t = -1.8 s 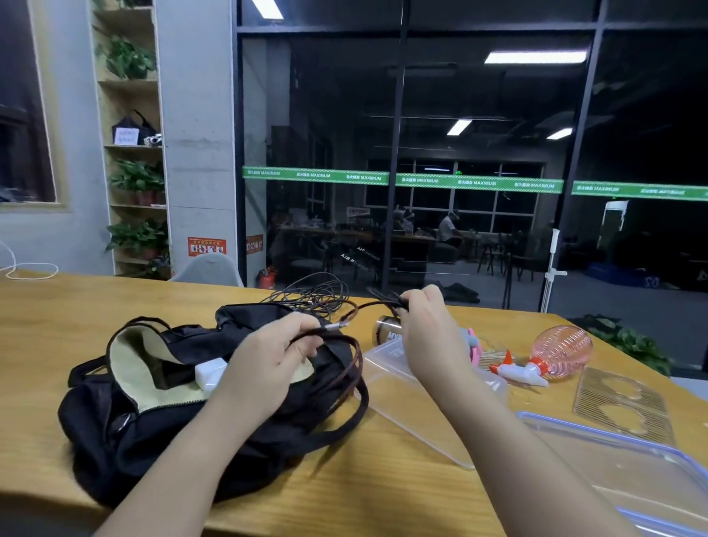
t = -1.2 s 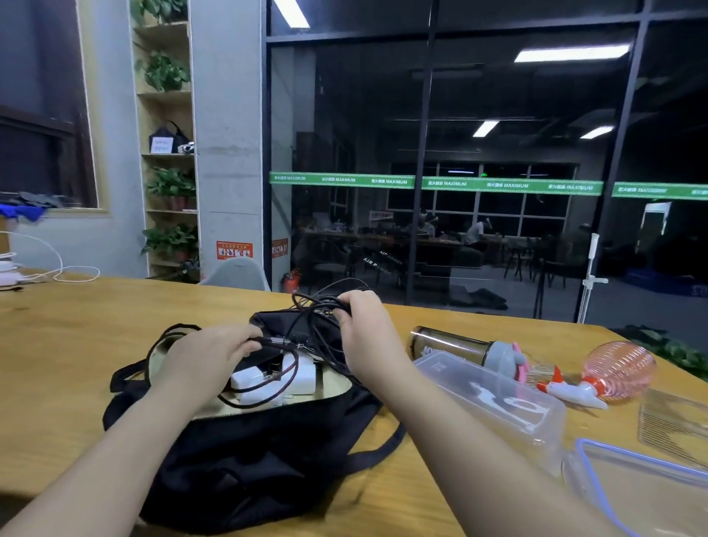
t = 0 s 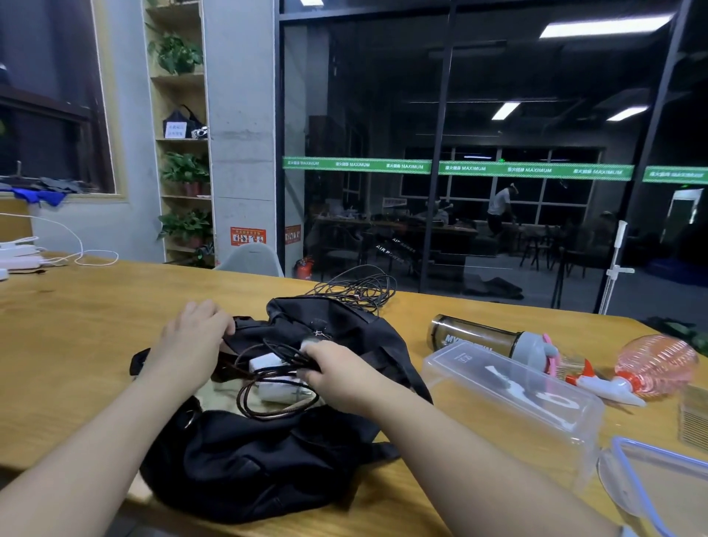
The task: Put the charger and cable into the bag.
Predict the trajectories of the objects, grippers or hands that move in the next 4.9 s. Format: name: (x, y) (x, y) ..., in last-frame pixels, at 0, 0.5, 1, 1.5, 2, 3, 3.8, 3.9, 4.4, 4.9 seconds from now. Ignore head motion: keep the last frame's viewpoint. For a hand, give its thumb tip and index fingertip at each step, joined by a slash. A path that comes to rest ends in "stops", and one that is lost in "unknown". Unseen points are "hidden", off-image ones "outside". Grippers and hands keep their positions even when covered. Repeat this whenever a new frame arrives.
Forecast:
black zippered bag: (277, 421) (275, 422) (275, 421) (269, 425) (264, 428) (274, 427) (284, 421) (285, 423) (279, 413) (285, 396)
short coiled black cable: (277, 361) (275, 370) (275, 373) (270, 368) (312, 379) (304, 377) (292, 369) (291, 369) (283, 364) (283, 364)
left hand: (212, 332)/(230, 328) (210, 337)/(234, 323) (230, 338)/(224, 291) (255, 331)/(260, 317) (309, 393)/(321, 375) (302, 397)/(303, 403) (320, 344)/(315, 372) (323, 348)/(306, 383) (279, 340)/(284, 339) (256, 330)/(276, 320)
right hand: (297, 368)/(298, 368) (276, 395)/(286, 358) (288, 392)/(285, 356) (282, 361)/(279, 352) (318, 368)/(324, 348) (359, 389)/(353, 380) (369, 298)/(360, 292) (369, 311)/(358, 306) (360, 309)/(371, 337) (348, 339)/(350, 337)

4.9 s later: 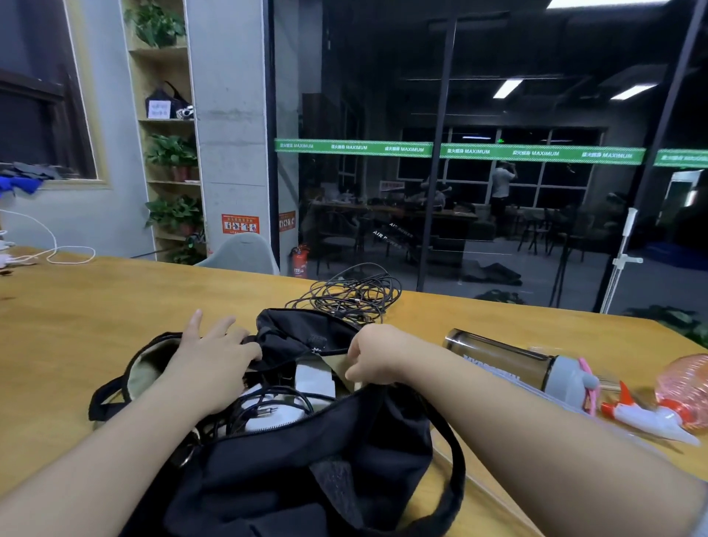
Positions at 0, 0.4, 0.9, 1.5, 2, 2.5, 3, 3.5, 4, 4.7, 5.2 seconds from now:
black zippered bag: (277, 443) (285, 419) (276, 411) (278, 412) (277, 409) (277, 406) (273, 405) (277, 396) (277, 394) (272, 387) (272, 391)
black charger plug: hidden hidden hidden (357, 306) (307, 309) (292, 364) (283, 366) (280, 375) stops
long tangled black cable bundle: (350, 295) (350, 295) (350, 295) (350, 295) (350, 295) (350, 295) (350, 295) (350, 295) (333, 298) (341, 299) (343, 303)
left hand: (241, 359)/(265, 342) (249, 330)/(274, 329) (248, 345)/(275, 345) (244, 345)/(275, 333) (242, 338)/(266, 314) (233, 338)/(264, 314) (239, 337)/(265, 317) (276, 356)/(283, 345) (248, 370)/(281, 346) (249, 361)/(280, 342) (248, 370)/(280, 343)
right hand: (351, 368)/(353, 362) (342, 317)/(348, 330) (355, 324)/(359, 309) (350, 314)/(353, 301) (298, 321)/(283, 297) (292, 376)/(281, 337) (295, 343)/(276, 337) (334, 305)/(331, 299) (337, 301)/(354, 278) (339, 329)/(337, 295) (340, 329)/(341, 302)

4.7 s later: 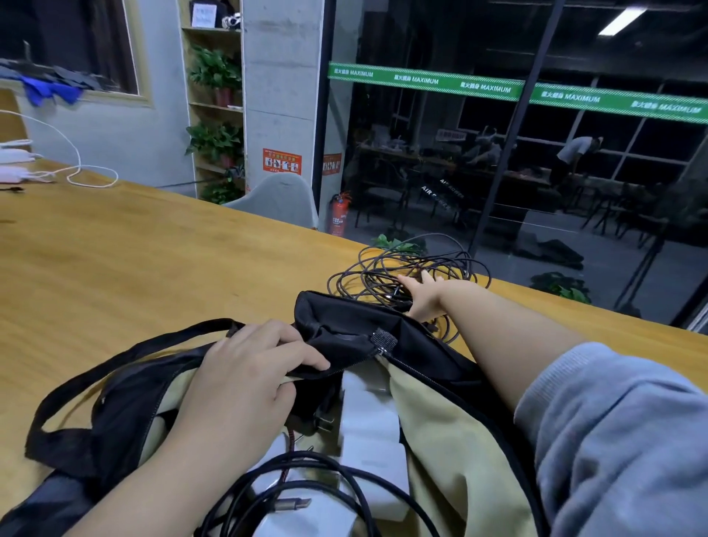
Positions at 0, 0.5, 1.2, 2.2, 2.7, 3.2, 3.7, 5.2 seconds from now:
black zippered bag: (304, 437) (302, 437) (304, 435) (316, 428) (321, 445) (329, 489) (323, 471) hidden
long tangled black cable bundle: (404, 282) (405, 286) (405, 289) (493, 136) hidden hidden hidden hidden
left hand: (272, 384)/(322, 363) (270, 392)/(322, 365) (272, 394)/(320, 366) (283, 389)/(315, 373) (265, 379)/(310, 349) (168, 375)/(179, 369) (194, 319)/(237, 284) unknown
right hand: (396, 323)/(398, 274) (398, 324)/(400, 284) (404, 312)/(405, 284) (454, 157)/(462, 136) outside outside outside/(655, 60) unknown

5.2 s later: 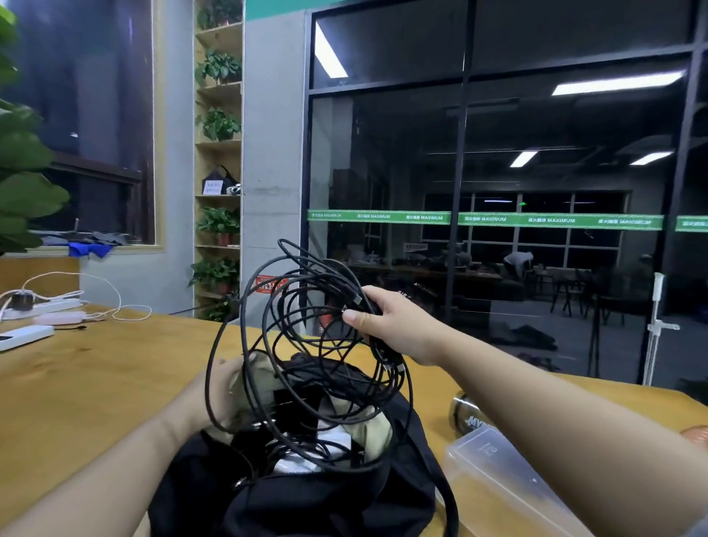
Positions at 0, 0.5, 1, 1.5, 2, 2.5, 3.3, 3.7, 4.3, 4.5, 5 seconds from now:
black zippered bag: hidden hidden (298, 477) (296, 470) (296, 465) (299, 462) (306, 470) (305, 463) (305, 447) (301, 447) (296, 442)
long tangled black cable bundle: (319, 345) (311, 391) (316, 418) (323, 428) (317, 419) (312, 401) (316, 431) (306, 426) (311, 421) (305, 421) (278, 436)
right hand: (341, 309)/(339, 304) (327, 351)/(327, 344) (345, 392)/(341, 385) (357, 401)/(351, 395) (322, 395)/(325, 361) (342, 350)/(344, 340) (330, 412)/(331, 336) (332, 409)/(312, 386) (330, 403)/(324, 338) (328, 389)/(323, 376) (320, 386)/(299, 375)

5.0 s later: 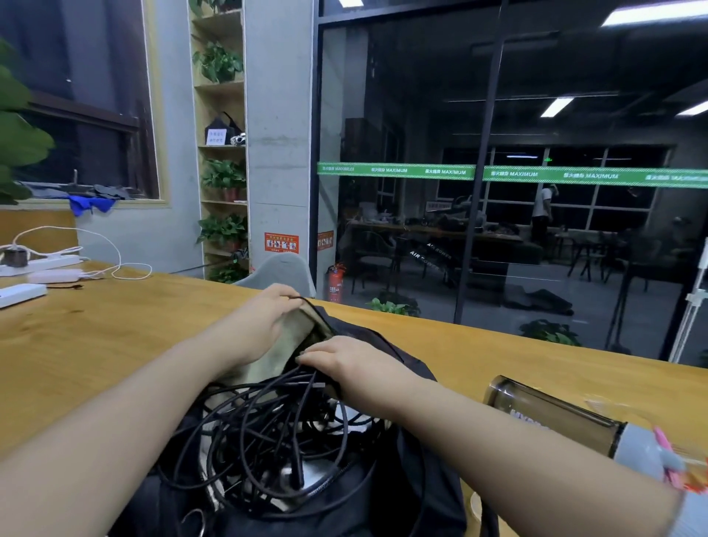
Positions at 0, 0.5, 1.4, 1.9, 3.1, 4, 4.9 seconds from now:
black zippered bag: (301, 437) (294, 436) (297, 454) (295, 491) (294, 528) outside (293, 518)
long tangled black cable bundle: (279, 434) (261, 439) (301, 425) (317, 448) (273, 468) (337, 445) (318, 433)
left hand: (276, 313)/(303, 296) (258, 296)/(295, 263) (292, 359)/(326, 351) (293, 448)/(297, 427) outside (308, 420)/(290, 428) (338, 469)/(325, 448)
right hand: (331, 373)/(304, 358) (304, 376)/(274, 356) (346, 365)/(342, 336) (376, 420)/(354, 352) (347, 411)/(353, 400) (322, 431)/(314, 414) (403, 460)/(388, 459)

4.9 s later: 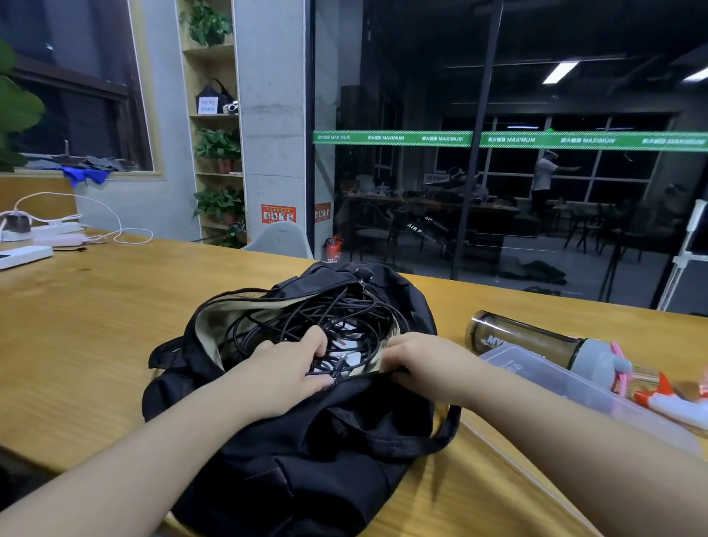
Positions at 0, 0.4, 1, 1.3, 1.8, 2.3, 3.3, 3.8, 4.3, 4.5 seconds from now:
black zippered bag: (297, 404) (299, 404) (297, 408) (298, 412) (303, 407) (298, 398) (303, 398) (331, 368) (342, 341) (343, 341)
long tangled black cable bundle: (315, 327) (312, 323) (318, 312) (318, 324) (295, 335) stops
left hand: (334, 375)/(323, 358) (320, 371)/(348, 364) (306, 348)/(304, 317) (305, 352)/(302, 332) (227, 319)/(251, 294) (264, 313)/(298, 279) (339, 263)/(327, 295) (377, 249)/(372, 235) (353, 262)/(365, 263) (368, 281)/(374, 280)
right hand: (390, 369)/(378, 370) (401, 332)/(383, 332) (388, 290)/(372, 282) (387, 314)/(363, 313) (345, 332)/(377, 351) (369, 291)/(366, 302) (354, 281)/(361, 297) (406, 272)/(399, 268) (384, 268)/(394, 291) (386, 275)/(374, 281)

